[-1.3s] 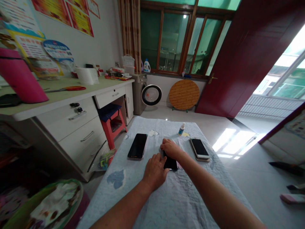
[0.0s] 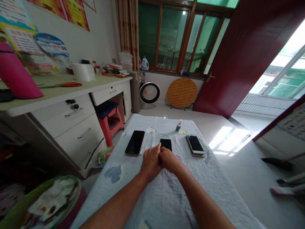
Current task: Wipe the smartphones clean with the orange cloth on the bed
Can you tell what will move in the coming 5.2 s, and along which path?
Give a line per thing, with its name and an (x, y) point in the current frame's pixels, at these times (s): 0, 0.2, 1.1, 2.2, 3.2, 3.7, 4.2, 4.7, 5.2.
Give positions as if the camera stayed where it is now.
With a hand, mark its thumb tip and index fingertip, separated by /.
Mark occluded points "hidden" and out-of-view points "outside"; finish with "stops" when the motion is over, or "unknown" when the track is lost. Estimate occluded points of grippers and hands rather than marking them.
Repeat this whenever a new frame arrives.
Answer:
small orange cloth: hidden hidden (161, 141) hidden (165, 158) (171, 143) (172, 151) (172, 158) (170, 139)
left hand: (161, 162)/(161, 144) (161, 163)/(162, 144) (165, 165)/(168, 157) (165, 165)/(166, 156) stops
right hand: (161, 161)/(159, 161) (161, 162)/(158, 162) (161, 146)/(160, 148) (167, 140)/(165, 143) (167, 163)/(163, 166) (172, 144)/(169, 146) (173, 151)/(171, 150) (173, 156)/(171, 157) (171, 139)/(170, 139)

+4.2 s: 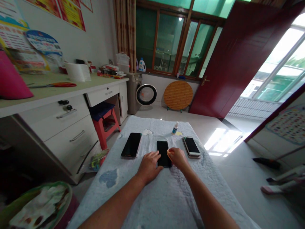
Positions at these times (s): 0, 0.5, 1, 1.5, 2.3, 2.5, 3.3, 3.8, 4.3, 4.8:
small orange cloth: (168, 153) (169, 160) (167, 141) (159, 137) hidden hidden hidden hidden hidden (165, 155)
left hand: (161, 167)/(162, 156) (161, 167)/(162, 155) (160, 167)/(162, 156) (159, 168)/(162, 156) (160, 168)/(161, 156) (160, 167)/(161, 156) (162, 167)/(162, 157) (160, 166)/(158, 151) (155, 163)/(155, 144) (161, 167)/(163, 156)
right hand: (169, 153)/(167, 152) (170, 158)/(168, 159) (168, 141)/(166, 141) (161, 140)/(158, 138) (156, 143)/(155, 143) (156, 143)/(156, 144) (157, 143)/(156, 146) (156, 150)/(156, 152) (156, 165)/(154, 167) (168, 158)/(164, 160)

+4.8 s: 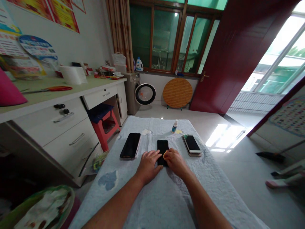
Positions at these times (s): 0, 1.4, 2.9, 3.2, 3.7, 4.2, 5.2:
small orange cloth: (165, 155) hidden (170, 168) (170, 168) (170, 167) (170, 167) (174, 166)
left hand: (161, 167)/(163, 155) (162, 166)/(163, 155) (163, 166)/(162, 155) (157, 161)/(163, 155) stops
right hand: (168, 158)/(164, 160) (159, 139)/(157, 141) (173, 168)/(170, 171) (171, 168)/(168, 169) (158, 165)/(154, 164) (172, 166)/(169, 169) (176, 165)/(173, 167)

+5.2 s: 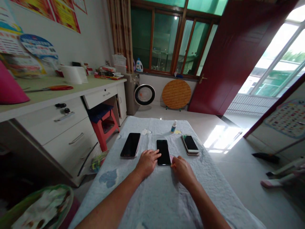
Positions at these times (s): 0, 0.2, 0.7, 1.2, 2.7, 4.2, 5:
small orange cloth: (173, 165) (175, 161) (164, 152) hidden (160, 150) (172, 161) (167, 157)
left hand: (156, 161)/(162, 155) (157, 163)/(162, 155) (161, 167)/(162, 155) (161, 166)/(162, 155) (159, 165)/(158, 145) (162, 167)/(160, 153) (162, 163)/(161, 151)
right hand: (175, 164)/(172, 166) (174, 160)/(172, 162) (165, 154)/(162, 157) (163, 140)/(160, 142) (161, 152)/(159, 155) (170, 154)/(169, 155) (167, 152)/(166, 151)

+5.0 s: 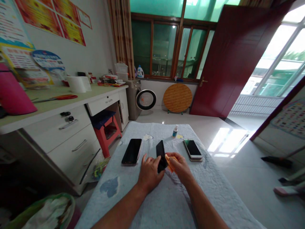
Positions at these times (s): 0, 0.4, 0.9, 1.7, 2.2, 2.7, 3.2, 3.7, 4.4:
small orange cloth: (169, 163) (169, 164) (166, 162) (164, 164) (166, 157) (164, 148) (164, 151) (163, 151) hidden
right hand: (168, 158)/(167, 157) (168, 159)/(167, 159) (165, 163)/(162, 163) (167, 167)/(162, 167) (167, 157)/(164, 159) (165, 146)/(163, 149) (166, 151)/(163, 155) (165, 150)/(162, 153) (159, 147)/(157, 149)

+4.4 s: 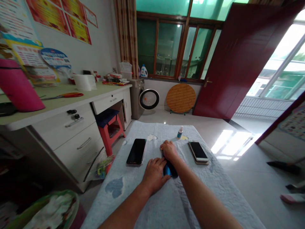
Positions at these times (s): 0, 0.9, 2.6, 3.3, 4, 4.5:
small orange cloth: hidden hidden hidden hidden (170, 158) (167, 149)

